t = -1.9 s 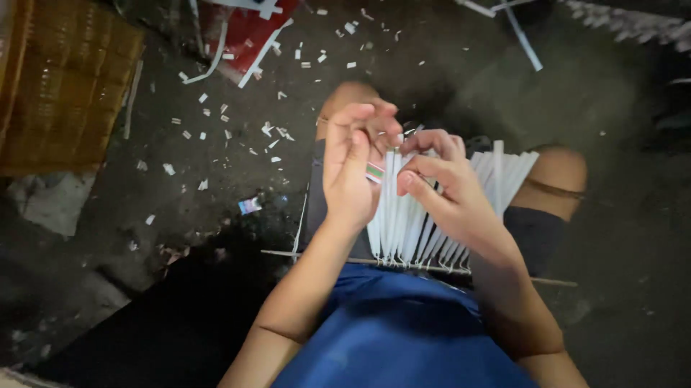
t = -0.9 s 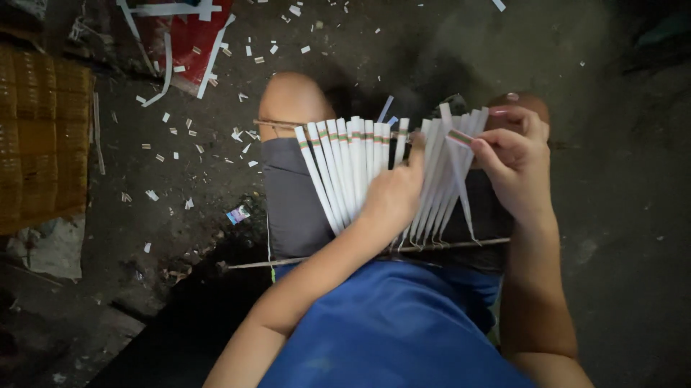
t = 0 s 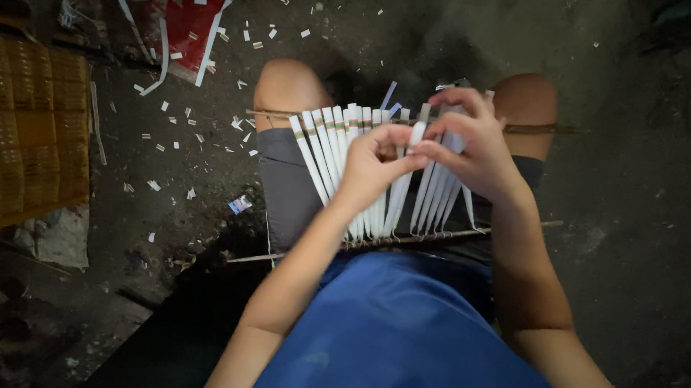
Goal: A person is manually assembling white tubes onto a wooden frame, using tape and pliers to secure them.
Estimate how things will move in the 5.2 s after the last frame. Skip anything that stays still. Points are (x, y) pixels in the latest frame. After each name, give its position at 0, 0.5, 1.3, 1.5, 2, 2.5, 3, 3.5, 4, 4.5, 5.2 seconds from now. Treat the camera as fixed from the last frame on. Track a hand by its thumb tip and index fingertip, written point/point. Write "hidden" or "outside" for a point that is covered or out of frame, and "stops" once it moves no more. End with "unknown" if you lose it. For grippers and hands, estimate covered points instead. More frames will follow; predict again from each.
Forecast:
row of white tubes strung on a stick: (383, 189) (382, 191) (369, 190) (369, 190) (378, 165) (372, 172) (382, 194) (374, 189) stops
short striped paper label: (415, 144) (403, 161) hidden hidden hidden hidden hidden hidden hidden hidden hidden
short striped paper label: hidden hidden (348, 164) (405, 133) (475, 128) (438, 135) (395, 163) hidden hidden hidden hidden
left hand: (431, 162)/(419, 138) (402, 159)/(419, 145) (322, 132)/(349, 116) (380, 150)/(396, 134) (429, 160)/(427, 108) (437, 162)/(431, 132) (414, 183)/(406, 155) (380, 144)/(384, 134) (369, 156)/(376, 152) (368, 150)/(377, 148) (276, 97)/(288, 77)
right hand: (416, 146)/(429, 138) (398, 168)/(418, 140) (360, 170)/(369, 105) (422, 135)/(410, 128) (483, 128)/(492, 128) (426, 136)/(440, 123) (405, 162)/(410, 154) (382, 116)/(388, 56) outside outside (339, 122)/(338, 121)

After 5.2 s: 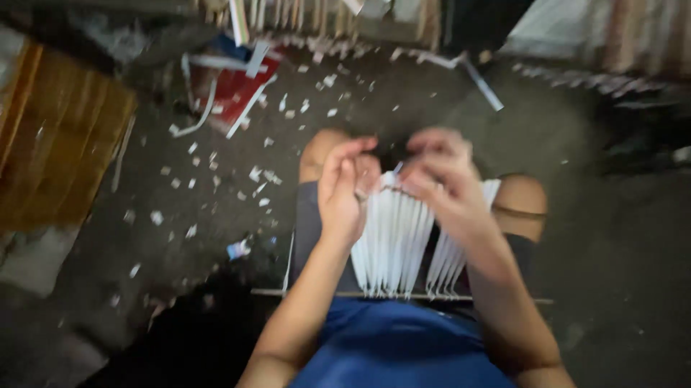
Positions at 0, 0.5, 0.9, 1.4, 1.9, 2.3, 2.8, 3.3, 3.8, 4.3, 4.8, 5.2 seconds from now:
row of white tubes strung on a stick: (405, 237) (405, 237) (400, 231) (415, 236) (410, 241) (414, 245) (425, 236) (425, 236) (406, 229) (424, 236) (417, 241) (420, 240)
short striped paper label: hidden (378, 199) (495, 193) (481, 200) (456, 216) (458, 222) hidden hidden hidden hidden hidden hidden
short striped paper label: hidden hidden hidden hidden hidden hidden (421, 214) (437, 202) (506, 211) (491, 205) (463, 219) (459, 220)
left hand: (346, 157)/(359, 145) (362, 169)/(382, 165) (451, 223)/(451, 210) (466, 223)/(471, 195) (464, 228)/(461, 212) (457, 219)/(468, 216) (415, 178)/(425, 153) (420, 183)/(437, 184) (456, 221)/(453, 207) (476, 225)/(483, 202) (467, 235)/(461, 215) (465, 227)/(468, 216)
right hand: (405, 181)/(399, 181) (382, 207)/(393, 207) (500, 203)/(495, 207) (489, 206)/(494, 204) (465, 217)/(478, 216) (460, 224)/(476, 212) (439, 225)/(464, 161) (435, 216)/(445, 171) (510, 209)/(514, 216) (500, 209)/(503, 200) (469, 221)/(476, 215) (463, 221)/(471, 208)

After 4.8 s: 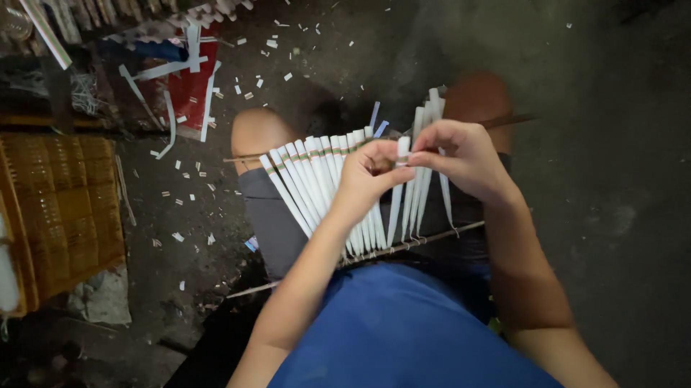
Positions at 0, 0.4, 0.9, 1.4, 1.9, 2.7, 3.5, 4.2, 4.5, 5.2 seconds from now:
row of white tubes strung on a stick: (362, 199) (359, 200) (345, 203) (345, 203) (345, 203) (345, 203) (364, 188) (362, 190) (365, 206) (353, 196)
short striped paper label: hidden hidden hidden hidden hidden (273, 189) (455, 115) (429, 145) (399, 161) hidden
left hand: (416, 175)/(405, 154) (401, 171)/(404, 156) (339, 154)/(342, 145) (342, 172)/(349, 166) (340, 169)/(347, 162) (237, 157)/(251, 121) (414, 165)/(409, 141) (424, 165)/(429, 140) (413, 175)/(406, 153) (385, 173)/(388, 151)
right hand: (406, 161)/(412, 151) (395, 165)/(401, 147) outside outside outside (305, 176)/(311, 194) (460, 128)/(460, 131) (432, 148)/(436, 131) (406, 161)/(418, 155) (367, 174)/(398, 69)

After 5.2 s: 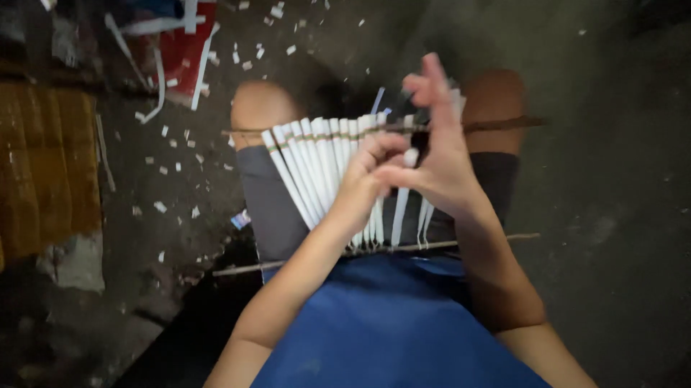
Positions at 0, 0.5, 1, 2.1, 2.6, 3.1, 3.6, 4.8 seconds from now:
short striped paper label: hidden (368, 167) (486, 133) (443, 140) (417, 160) hidden hidden hidden
left hand: (397, 168)/(401, 145) (350, 141)/(358, 100) (406, 173)/(415, 160) (444, 151)/(440, 135) (429, 176)/(427, 155) (389, 148)/(385, 126) (255, 151)/(248, 122) (248, 157)/(250, 153)
right hand: (381, 168)/(432, 58) (370, 175)/(381, 111) (486, 137)/(478, 135) (444, 139)/(447, 127) (424, 152)/(433, 145) (401, 152)/(439, 71) outside outside

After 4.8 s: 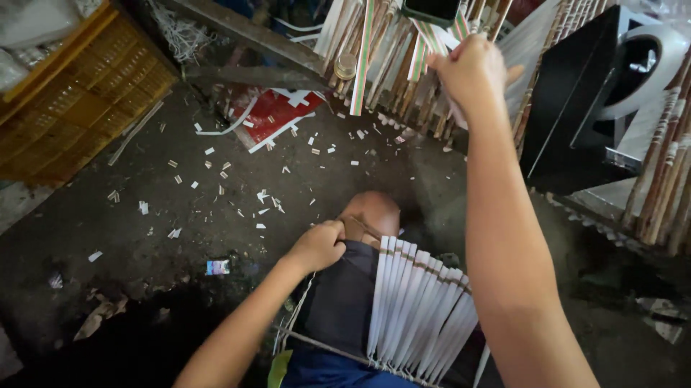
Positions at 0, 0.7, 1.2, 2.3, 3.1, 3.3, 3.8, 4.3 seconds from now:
bunch of long striped paper strips: (437, 54) (443, 76) (437, 148) (423, 167) (440, 170) (426, 159) (392, 179) (530, 303)
left hand: (339, 244)/(339, 241) (342, 255)/(334, 248) (425, 174)/(436, 175) (422, 170)/(430, 164) (433, 185)/(436, 181) (425, 184)/(435, 180) (391, 172)/(401, 165) (508, 317)/(497, 318)
right hand: (428, 56)/(454, 60) (429, 76)/(456, 87) (432, 196)/(441, 212) (413, 243)/(408, 247) (435, 203)/(445, 186) (425, 233)/(425, 228) (458, 333)/(447, 330) (562, 285)/(542, 273)

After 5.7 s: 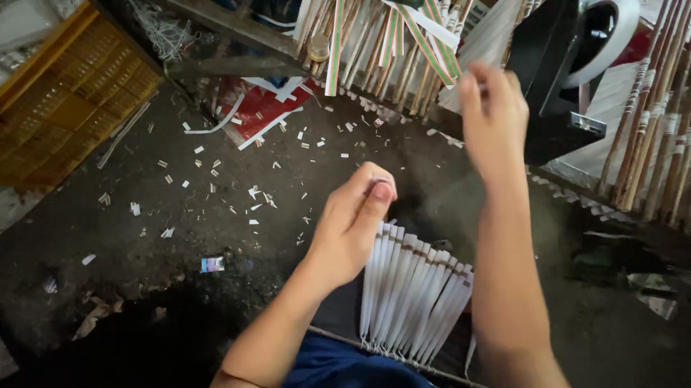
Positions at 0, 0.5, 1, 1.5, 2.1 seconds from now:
bunch of long striped paper strips: (380, 185) (267, 291) hidden hidden hidden
bunch of long striped paper strips: (437, 48) (426, 41) (392, 129) (414, 192) (444, 248)
left hand: (385, 186)/(389, 204) (391, 188)/(383, 200) (412, 162)/(406, 181) (407, 251)/(399, 259) (378, 265)/(363, 246)
right hand: (468, 80)/(469, 71) (442, 60)/(455, 85) (402, 198)/(400, 217) (398, 180)/(392, 177) (412, 237)/(405, 244)

